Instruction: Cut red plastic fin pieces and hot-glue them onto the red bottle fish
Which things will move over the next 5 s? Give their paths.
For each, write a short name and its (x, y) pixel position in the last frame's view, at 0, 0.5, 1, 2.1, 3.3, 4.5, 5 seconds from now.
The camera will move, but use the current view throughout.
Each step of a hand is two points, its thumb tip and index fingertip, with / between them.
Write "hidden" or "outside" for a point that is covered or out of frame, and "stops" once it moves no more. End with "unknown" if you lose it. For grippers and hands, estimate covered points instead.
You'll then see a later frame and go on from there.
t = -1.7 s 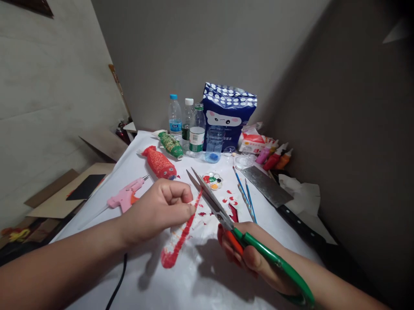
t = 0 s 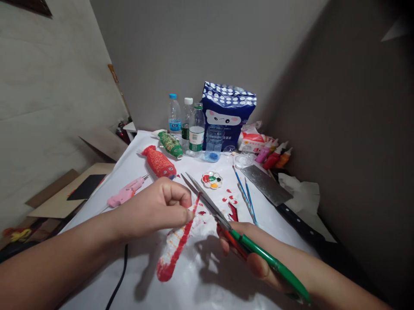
scissors with green and red handles: (233, 234) (235, 234) (237, 224) (274, 192) (281, 200) stops
long red-edged plastic fin piece: (177, 243) (176, 243) (178, 237) (180, 235) (218, 229) (224, 256) (224, 256)
left hand: (191, 216)/(177, 220) (189, 217)/(176, 219) (192, 213)/(177, 214) (198, 215)/(181, 221) (200, 219)/(198, 222) (168, 167)/(147, 182) (144, 146)/(136, 153)
right hand: (256, 264)/(231, 257) (254, 259)/(235, 259) (257, 246)/(239, 248) (274, 198)/(286, 201) (234, 215)/(237, 212) (235, 202)/(235, 203) (234, 203)/(233, 196)

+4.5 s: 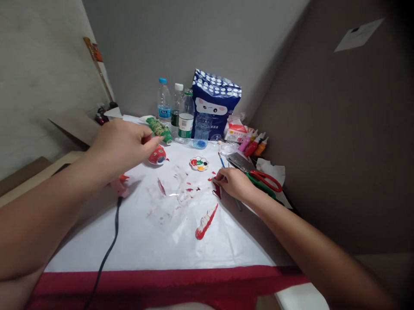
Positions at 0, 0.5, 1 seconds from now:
left hand: (159, 139)/(140, 150) (136, 121)/(126, 129) (119, 121)/(111, 124)
right hand: (218, 180)/(218, 181) (217, 181)/(217, 176) (171, 192)/(174, 165)

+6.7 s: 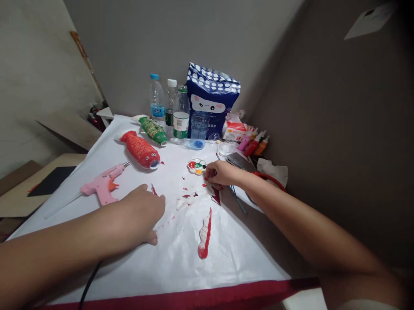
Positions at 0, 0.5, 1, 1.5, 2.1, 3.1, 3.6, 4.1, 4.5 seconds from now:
left hand: (157, 236)/(162, 203) (153, 236)/(173, 196) (153, 236)/(174, 193) (152, 240)/(176, 190) (153, 237)/(176, 189) (152, 240)/(174, 189) stops
right hand: (206, 181)/(205, 178) (212, 173)/(205, 175) (196, 182)/(193, 185) (203, 173)/(199, 175) (205, 182)/(201, 184) (201, 185)/(195, 189) (205, 177)/(202, 179) (219, 184)/(217, 183) (207, 180)/(204, 181)

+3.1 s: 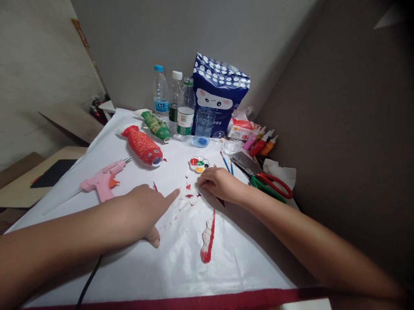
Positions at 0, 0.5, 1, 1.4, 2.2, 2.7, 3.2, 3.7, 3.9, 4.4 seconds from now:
long red-edged plastic fin piece: (208, 238) (208, 238) (208, 238) (208, 238) (208, 238) (208, 238) (208, 238) (208, 238) (208, 238) (206, 247)
left hand: (153, 242)/(177, 188) (152, 245)/(176, 190) (153, 243)/(177, 190) (153, 243)/(178, 190) (153, 241)/(178, 190) (152, 242)/(179, 191) (152, 243)/(177, 193) (153, 245)/(177, 196) (156, 249)/(177, 196) (153, 214)/(167, 186)
right hand: (204, 185)/(198, 189) (209, 177)/(206, 179) (223, 184)/(221, 183) (210, 180)/(208, 180) (226, 188)/(219, 188) (222, 186)/(219, 185) (209, 189)/(207, 188) (218, 179)/(213, 181) (220, 199)/(213, 202) (218, 237)/(215, 241)

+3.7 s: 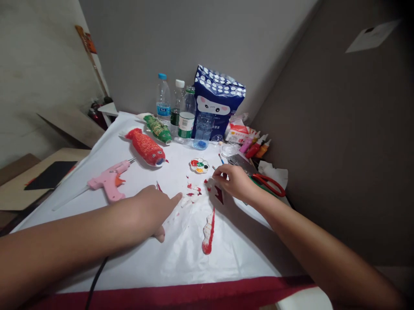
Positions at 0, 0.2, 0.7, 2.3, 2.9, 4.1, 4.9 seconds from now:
long red-edged plastic fin piece: (209, 232) (209, 232) (207, 241) outside (175, 228) (174, 213) (175, 209)
pink hot glue gun: (109, 179) (109, 179) hidden (118, 194) (211, 188) (225, 215) (219, 226)
left hand: (160, 237)/(180, 194) (163, 241)/(180, 194) (161, 208)/(172, 184) outside (178, 244)/(159, 256) (175, 218)/(183, 223) (174, 215)/(179, 223)
right hand: (218, 178)/(213, 180) (220, 196)/(214, 199) (219, 230)/(216, 233) (106, 208)/(106, 217) (171, 235)/(188, 220) (224, 230)/(210, 253) (205, 250)/(202, 245)

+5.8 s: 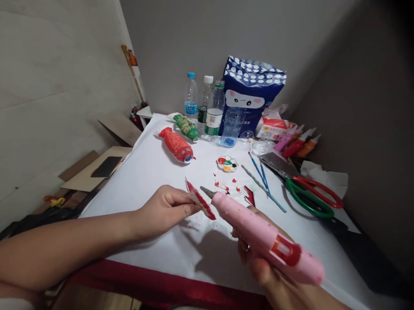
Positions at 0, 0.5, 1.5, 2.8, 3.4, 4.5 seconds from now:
long red-edged plastic fin piece: (201, 201) (203, 203) (202, 205) (199, 202) (197, 200) (192, 195)
pink hot glue gun: (262, 236) (258, 234) (259, 237) (260, 235) (262, 229) (261, 227)
left hand: (203, 208)/(209, 215) (204, 210)/(209, 218) (205, 212)/(202, 229) (202, 208)/(199, 227) (199, 206)/(211, 205) (196, 201)/(209, 199)
right hand: (252, 262)/(235, 244) (249, 263)/(220, 216) (250, 266)/(239, 249) (246, 265)/(241, 262) (258, 257)/(242, 254) (255, 251)/(243, 253)

